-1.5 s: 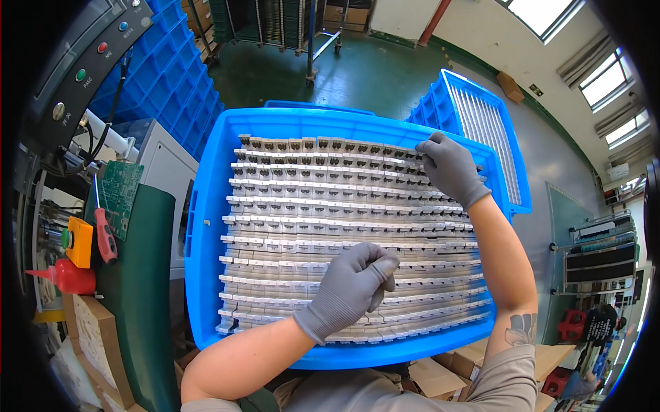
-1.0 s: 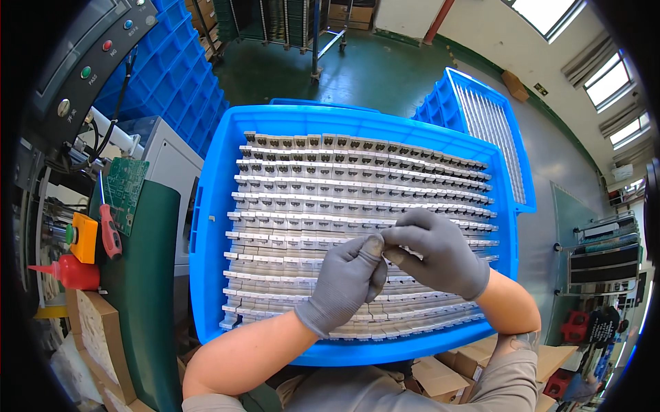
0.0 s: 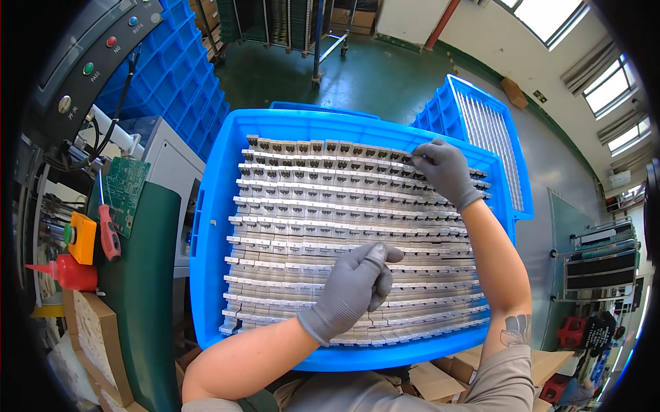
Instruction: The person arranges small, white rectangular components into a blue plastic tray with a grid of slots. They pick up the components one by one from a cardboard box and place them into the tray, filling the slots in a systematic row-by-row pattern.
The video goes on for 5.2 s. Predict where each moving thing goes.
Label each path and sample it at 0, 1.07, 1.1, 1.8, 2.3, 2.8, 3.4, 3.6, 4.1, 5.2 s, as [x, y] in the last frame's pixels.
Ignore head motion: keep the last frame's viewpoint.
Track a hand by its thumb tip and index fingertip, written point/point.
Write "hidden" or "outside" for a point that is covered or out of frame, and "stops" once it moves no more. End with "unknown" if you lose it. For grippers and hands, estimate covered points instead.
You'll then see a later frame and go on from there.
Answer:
left hand: [378, 243]/[398, 258] [357, 229]/[393, 249] [354, 228]/[392, 248] [372, 235]/[394, 258] [377, 237]/[399, 263] [378, 239]/[403, 265] [380, 238]/[403, 265] [380, 238]/[404, 265] [380, 238]/[404, 265] [359, 227]/[399, 253]
right hand: [417, 158]/[417, 156] [414, 177]/[410, 165] [409, 194]/[403, 181] [389, 256]/[394, 251] [425, 189]/[425, 187] [409, 154]/[411, 152] [407, 152]/[407, 150] [411, 157]/[407, 152] [414, 154]/[414, 154] [419, 190]/[409, 173]

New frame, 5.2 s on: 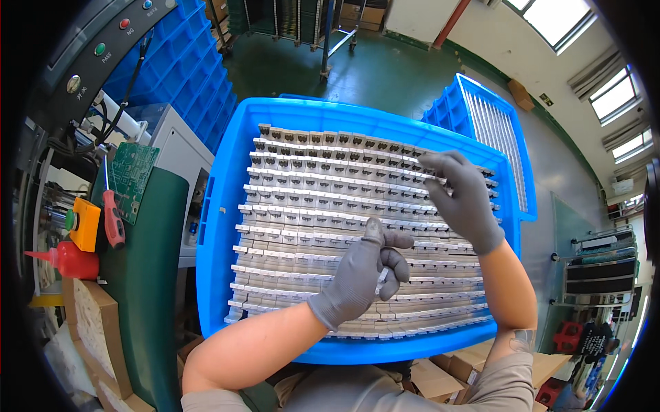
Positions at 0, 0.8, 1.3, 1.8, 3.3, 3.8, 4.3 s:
left hand: [372, 218]/[409, 247] [383, 222]/[412, 255] [389, 224]/[400, 252] [404, 237]/[409, 253] [383, 221]/[395, 238] [385, 221]/[392, 231] [398, 233]/[405, 245]
right hand: [431, 185]/[422, 168] [398, 273]/[400, 262] [405, 256]/[405, 246] [414, 149]/[415, 148] [400, 229]/[390, 216] [404, 202]/[406, 199] [393, 143]/[393, 141]

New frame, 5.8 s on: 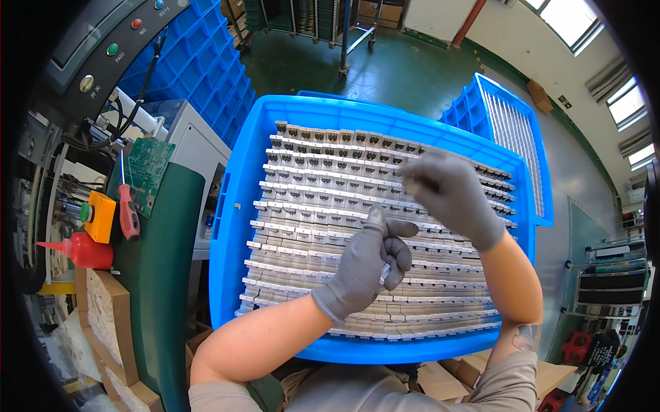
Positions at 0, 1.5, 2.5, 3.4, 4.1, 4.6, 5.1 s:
left hand: [374, 209]/[412, 234] [394, 220]/[412, 248] [398, 223]/[416, 253] [368, 206]/[411, 230] [393, 216]/[406, 232] [386, 210]/[399, 227] [388, 210]/[405, 225]
right hand: [410, 186]/[405, 179] [394, 150]/[398, 145] [381, 152]/[383, 150] [393, 266]/[388, 254] [404, 238]/[407, 230] [406, 230]/[407, 221] [413, 205]/[412, 199]

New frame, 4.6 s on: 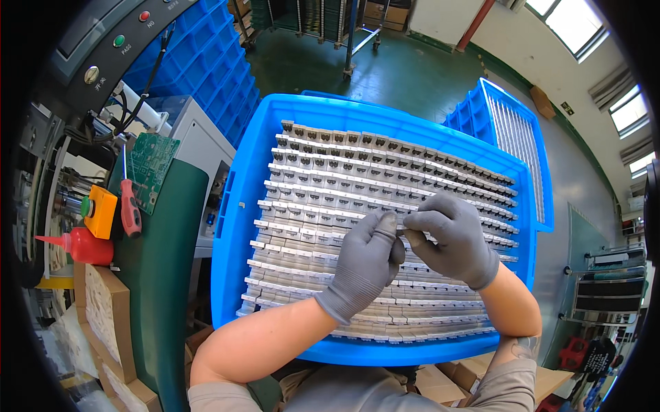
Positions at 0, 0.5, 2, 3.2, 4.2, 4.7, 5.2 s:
left hand: [391, 213]/[403, 230] [392, 213]/[408, 228] [412, 231]/[420, 239] [333, 249]/[374, 249] [321, 272]/[340, 269] [330, 280]/[350, 280] [332, 282]/[353, 283]
right hand: [410, 233]/[411, 225] [417, 209]/[416, 203] [402, 143]/[404, 143] [373, 318]/[360, 303] [377, 171]/[382, 168] [361, 160]/[365, 158] [365, 162]/[369, 159]

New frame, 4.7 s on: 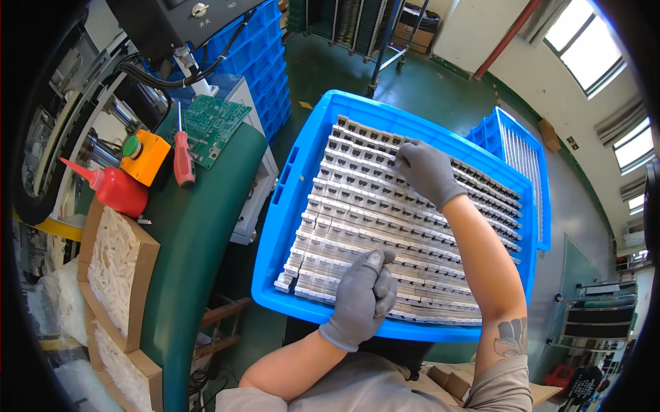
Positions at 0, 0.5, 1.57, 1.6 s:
left hand: [374, 255]/[392, 256] [375, 256]/[394, 258] [347, 248]/[374, 242] [348, 248]/[376, 242]
right hand: [400, 160]/[403, 159] [402, 162]/[406, 160] [398, 251]/[387, 237] [396, 263]/[387, 250]

